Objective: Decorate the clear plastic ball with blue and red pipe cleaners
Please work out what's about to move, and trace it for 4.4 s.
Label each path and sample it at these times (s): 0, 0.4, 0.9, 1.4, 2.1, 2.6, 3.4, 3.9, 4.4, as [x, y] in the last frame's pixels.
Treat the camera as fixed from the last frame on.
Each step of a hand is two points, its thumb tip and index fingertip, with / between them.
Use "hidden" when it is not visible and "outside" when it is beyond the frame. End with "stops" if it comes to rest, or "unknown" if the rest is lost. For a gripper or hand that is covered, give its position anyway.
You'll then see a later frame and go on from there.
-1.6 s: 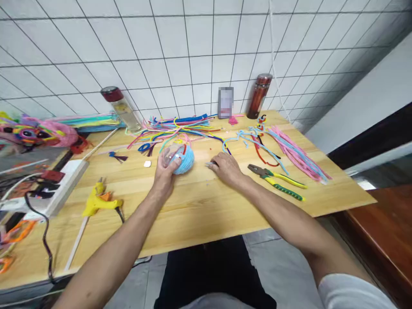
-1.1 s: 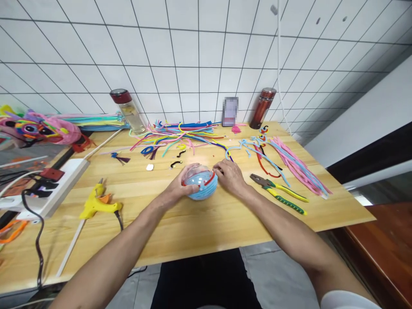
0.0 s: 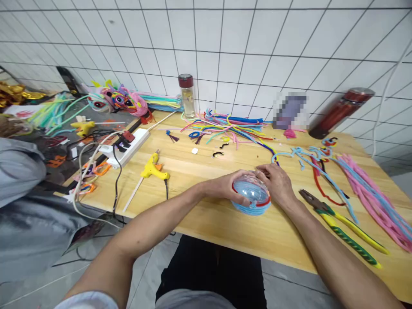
clear plastic ball wrapped with blue and red pipe cleaners: [251, 192] [251, 193] [250, 191] [248, 176] [231, 157] [234, 162] [241, 167] stops
left hand: [249, 209]/[257, 178] [249, 209]/[258, 177] [251, 207]/[260, 178] [251, 186]/[246, 158] [235, 158]/[222, 144] [238, 165]/[228, 148] [250, 171]/[237, 152] unknown

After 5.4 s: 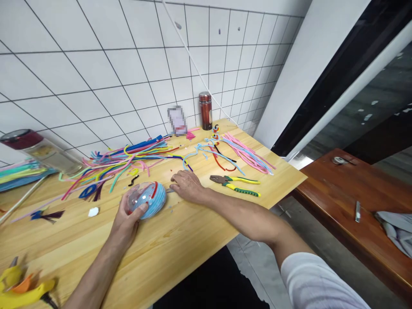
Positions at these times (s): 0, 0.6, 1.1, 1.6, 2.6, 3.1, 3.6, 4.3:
clear plastic ball wrapped with blue and red pipe cleaners: [147, 200] [148, 201] [148, 200] [131, 199] [125, 198] [128, 198] [129, 199] [132, 198]
left hand: [148, 200]/[139, 187] [149, 202]/[140, 188] [149, 203]/[139, 188] [132, 203]/[118, 190] [124, 200]/[111, 192] [133, 198]/[115, 191] [132, 201]/[115, 190] [137, 198]/[121, 189]
right hand: [170, 186]/[171, 182] [169, 185]/[172, 181] [169, 185]/[172, 181] [167, 186]/[166, 184] [180, 177]/[179, 176] [215, 148]/[212, 149] [219, 156]/[215, 156] [218, 153]/[213, 154]

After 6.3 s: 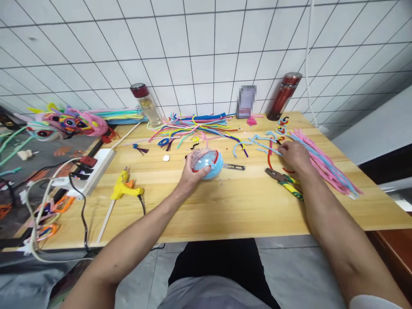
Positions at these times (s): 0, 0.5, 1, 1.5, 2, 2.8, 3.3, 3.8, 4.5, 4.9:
clear plastic ball wrapped with blue and red pipe cleaners: [208, 163] [209, 166] [208, 166] [207, 165] [206, 168] stops
short pink pipe cleaner piece: hidden hidden [290, 135] [260, 141] [252, 150] [256, 158] [243, 217] [246, 215] [215, 168] [213, 170]
left hand: [208, 168]/[198, 151] [211, 169]/[201, 153] [210, 169]/[202, 153] [209, 167]/[201, 151] [209, 171]/[206, 156] [199, 164]/[199, 150] [242, 222]/[238, 205] [246, 216]/[246, 218] [207, 177]/[195, 157] [210, 176]/[201, 158]
right hand: [278, 148]/[277, 150] [285, 139]/[281, 137] [290, 133]/[292, 132] [262, 139]/[264, 136] [252, 149]/[253, 144] [257, 158]/[254, 155] [250, 216]/[246, 215] [250, 213]/[246, 209] [219, 167]/[220, 169] [217, 168]/[217, 171]

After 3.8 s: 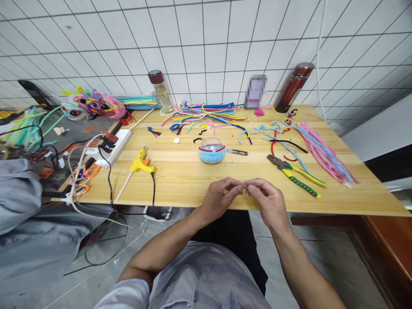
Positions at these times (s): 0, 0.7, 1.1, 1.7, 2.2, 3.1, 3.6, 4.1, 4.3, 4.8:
short pink pipe cleaner piece: [245, 187] [221, 148] [219, 151] [217, 151] [218, 150] [223, 145] [217, 150] stops
left hand: [244, 187]/[245, 190] [213, 155]/[204, 138] [215, 156]/[208, 140] [215, 152]/[208, 140] stops
right hand: [248, 185]/[245, 184] [224, 146]/[225, 149] [222, 149]/[223, 151] [220, 149]/[220, 152] [222, 148]/[222, 149] [226, 144]/[226, 143] [220, 149]/[222, 148] stops

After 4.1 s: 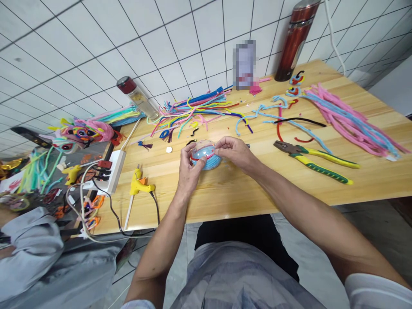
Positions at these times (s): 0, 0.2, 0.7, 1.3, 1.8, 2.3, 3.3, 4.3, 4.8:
clear plastic ball wrapped with blue and red pipe cleaners: [206, 155] [206, 155] [206, 156] [206, 155] [207, 155] [206, 156] [207, 156] [193, 162] [198, 159]
short pink pipe cleaner piece: [210, 155] [210, 155] [210, 155] [211, 155] [216, 150] [211, 155] [215, 154] [226, 147] [223, 146]
left hand: [206, 156]/[196, 146] [206, 156]/[196, 146] [206, 156]/[195, 145] [206, 157]/[196, 145] [206, 156]/[195, 145] [206, 156]/[196, 145] [214, 164]/[195, 145] [193, 168]/[173, 152] [199, 167]/[182, 152]
right hand: [214, 153]/[215, 150] [215, 154]/[216, 150] [213, 153]/[216, 149] [214, 153]/[215, 149] [219, 149]/[220, 146] [216, 154]/[216, 152] [219, 152]/[220, 154] [227, 145]/[231, 142] [224, 147]/[225, 143]

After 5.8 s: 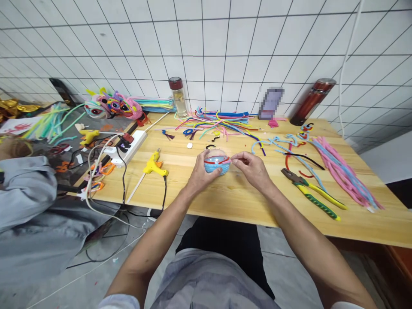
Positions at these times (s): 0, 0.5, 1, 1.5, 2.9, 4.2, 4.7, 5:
short pink pipe cleaner piece: [227, 162] [225, 169] [232, 178] [238, 187] [236, 192] [239, 198] stops
left hand: [220, 170]/[209, 150] [221, 170]/[217, 158] [229, 179]/[230, 179] [236, 190]/[237, 189] [232, 191]/[233, 197] [236, 198]/[231, 204] [235, 200]/[231, 206] [233, 197]/[229, 202]
right hand: [233, 160]/[231, 161] [229, 168]/[228, 169] [234, 177]/[232, 177] [239, 184]/[238, 190] [237, 191]/[237, 195] [245, 196]/[243, 202] stops

